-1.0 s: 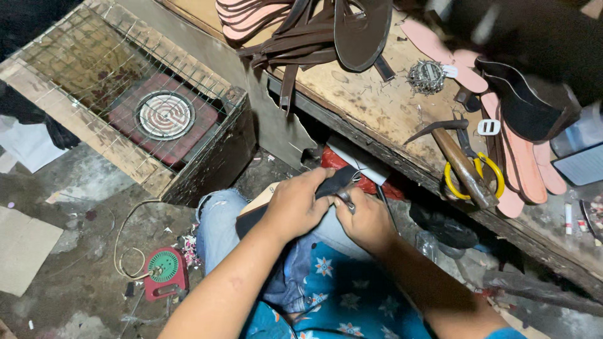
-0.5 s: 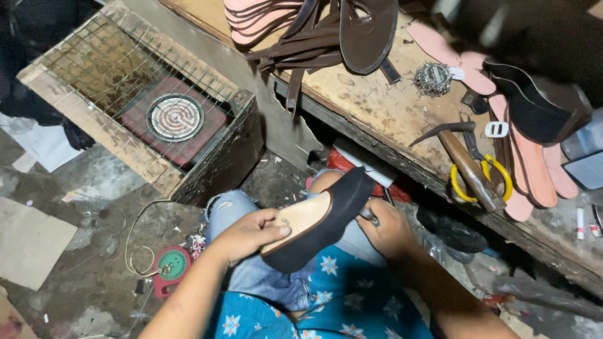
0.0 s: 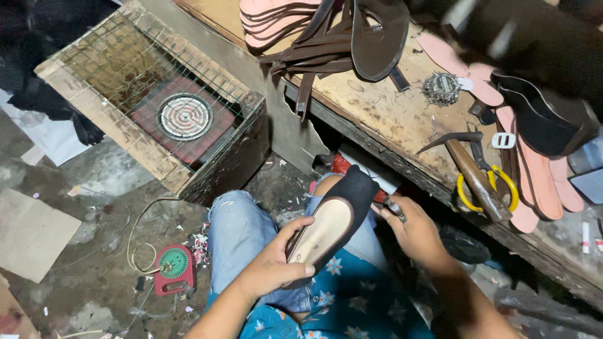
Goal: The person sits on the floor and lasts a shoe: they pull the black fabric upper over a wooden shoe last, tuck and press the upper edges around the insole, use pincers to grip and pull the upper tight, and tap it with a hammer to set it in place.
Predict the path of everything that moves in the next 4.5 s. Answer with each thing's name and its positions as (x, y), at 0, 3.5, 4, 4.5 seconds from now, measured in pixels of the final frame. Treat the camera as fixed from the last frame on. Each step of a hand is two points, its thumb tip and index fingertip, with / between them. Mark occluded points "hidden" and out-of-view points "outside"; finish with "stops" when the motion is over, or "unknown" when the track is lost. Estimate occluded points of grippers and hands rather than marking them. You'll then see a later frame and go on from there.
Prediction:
black shoe upper on wooden last: (330, 224) (176, 267) (255, 251) (314, 199)
metal pincers: (394, 209) (287, 215) (325, 212) (381, 233)
left hand: (310, 270)/(312, 218) (157, 337)/(151, 280) (246, 273)/(241, 226) (317, 207)/(315, 175)
right hand: (383, 214)/(386, 201) (280, 224)/(273, 210) (295, 224)/(298, 217) (364, 233)/(364, 220)

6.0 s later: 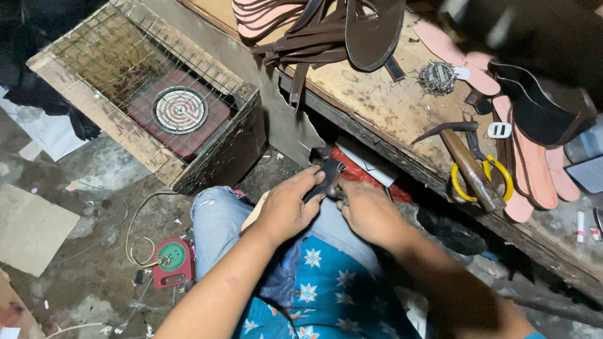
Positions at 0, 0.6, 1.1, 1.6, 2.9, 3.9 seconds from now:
black shoe upper on wooden last: (297, 196) (300, 196) (298, 195) (288, 202) (293, 203) (290, 208)
metal pincers: (340, 196) (335, 195) (337, 201) (346, 201) stops
left hand: (319, 198)/(321, 176) (319, 200)/(317, 177) (320, 186)/(322, 168) (327, 202)/(324, 171) (330, 204)/(329, 174) (336, 205)/(331, 172)
right hand: (340, 207)/(339, 186) (332, 204)/(338, 194) (338, 216)/(343, 200) (342, 209)/(349, 199) (342, 207)/(347, 198) (354, 216)/(355, 190)

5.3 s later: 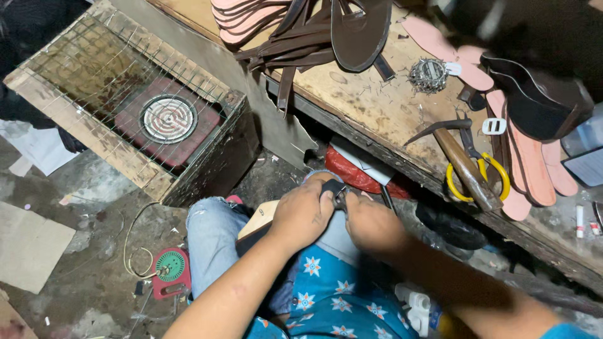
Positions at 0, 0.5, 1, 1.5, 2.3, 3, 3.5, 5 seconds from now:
black shoe upper on wooden last: (281, 217) (281, 221) (278, 228) (277, 227) (281, 223) (284, 223) (287, 220) (296, 211)
metal pincers: (340, 202) (343, 207) (331, 222) (334, 223) (342, 219) (345, 218) (338, 218) (351, 272)
left hand: (331, 196)/(320, 195) (334, 201)/(323, 199) (321, 214)/(319, 198) (323, 217)/(322, 201) (324, 216)/(318, 199) (324, 219)/(321, 195) (320, 213)/(320, 195) (321, 211)/(322, 196)
right hand: (347, 219)/(348, 202) (350, 226)/(353, 212) (341, 238)/(344, 223) (350, 237)/(351, 225) (339, 233)/(342, 217) (343, 231)/(339, 222) (338, 232)/(338, 218) (445, 161)/(465, 147)

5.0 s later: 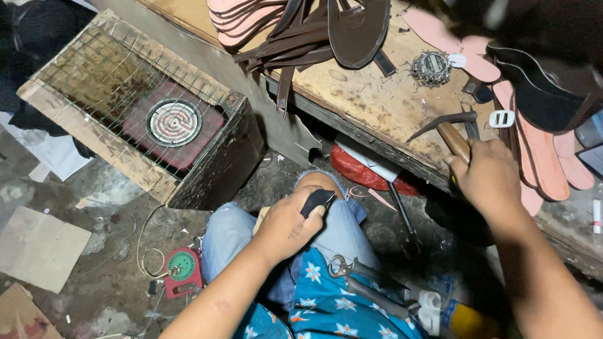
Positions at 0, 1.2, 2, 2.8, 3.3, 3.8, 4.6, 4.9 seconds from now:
black shoe upper on wooden last: (297, 212) (297, 243) (291, 242) (281, 239) (194, 218) (194, 231) (245, 237) (240, 231)
metal pincers: (363, 282) (363, 282) (363, 282) (363, 282) (363, 282) (356, 279) (247, 262) (236, 252)
wooden-handled hammer: (464, 153) (378, 214) (309, 213) (353, 171) (412, 143) stops
left hand: (322, 212)/(323, 196) (305, 189)/(318, 181) (275, 170)/(306, 188) (275, 188)/(291, 181) (200, 205)/(194, 178) (207, 228)/(195, 197) (285, 240)/(261, 207) (267, 237)/(249, 205)
right hand: (450, 157)/(472, 141) (369, 231)/(368, 216) (320, 223)/(330, 202) (359, 188)/(372, 171) (392, 196)/(396, 170) (361, 257)/(356, 234) (322, 228)/(309, 201) (308, 233)/(312, 211)

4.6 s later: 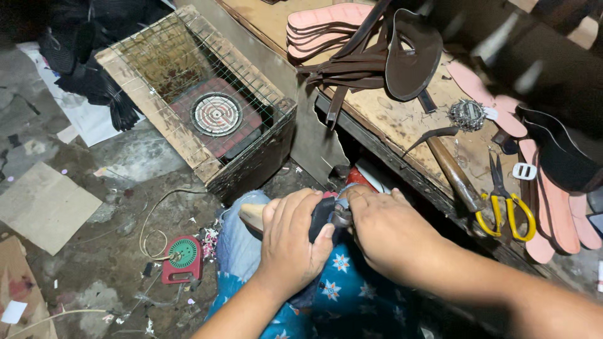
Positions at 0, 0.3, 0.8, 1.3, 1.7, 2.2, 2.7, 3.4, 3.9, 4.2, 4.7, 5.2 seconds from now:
black shoe upper on wooden last: (297, 218) (293, 212) (250, 202) (260, 205) (268, 207) (286, 210) (247, 201) (257, 210) (277, 216) (258, 205) (267, 211) (258, 215)
metal pincers: (343, 218) (330, 213) (272, 206) (289, 224) (303, 228) (315, 220) (263, 210) (281, 244) (308, 233) (280, 216) (286, 246) (282, 246)
left hand: (331, 229)/(318, 194) (316, 223)/(307, 191) (258, 208)/(255, 180) (271, 211)/(273, 184) (279, 214)/(274, 187) (299, 219)/(289, 191) (249, 207)/(246, 182) (265, 210)/(266, 194) (287, 230)/(281, 202) (264, 209)/(261, 191) (268, 220)/(270, 197) (259, 217)/(255, 197)
right hand: (360, 228)/(352, 202) (344, 231)/(351, 213) (278, 218)/(286, 203) (291, 256)/(300, 243) (300, 247)/(296, 224) (329, 233)/(329, 212) (270, 224)/(276, 212) (280, 261)/(278, 250) (315, 249)/(318, 233) (279, 224)/(286, 216) (281, 277)/(284, 272) (281, 268)/(278, 258)

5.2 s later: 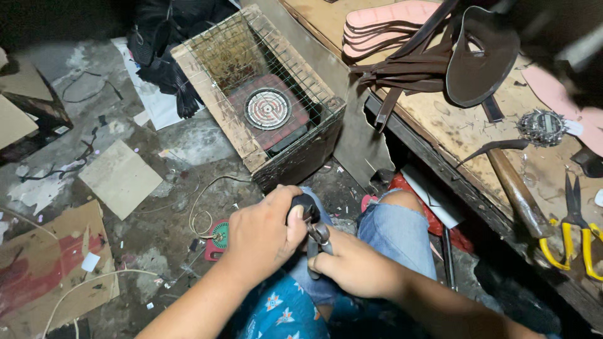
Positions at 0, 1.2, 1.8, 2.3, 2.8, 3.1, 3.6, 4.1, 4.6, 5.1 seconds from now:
black shoe upper on wooden last: (298, 209) (302, 212) (305, 212) (295, 204) (293, 207) (299, 210) (295, 209) (308, 216) (311, 201) (323, 216)
metal pincers: (318, 243) (323, 246) (330, 245) (314, 228) (312, 244) (319, 249) (321, 250) (337, 242) (332, 220) (319, 238)
left hand: (298, 212)/(297, 192) (306, 223)/(309, 204) (310, 224)/(304, 201) (299, 211)/(299, 192) (291, 210)/(290, 193) (299, 217)/(294, 197) (291, 217)/(289, 196) (314, 234)/(309, 207) (306, 202)/(305, 184) (306, 217)/(308, 207)
right hand: (314, 263)/(312, 254) (325, 267)/(325, 259) (330, 264)/(321, 258) (309, 238)/(318, 228) (304, 266)/(296, 256) (317, 261)/(297, 264) (319, 272)/(304, 258) (329, 252)/(333, 252) (326, 229)/(333, 227) (324, 267)/(333, 244)

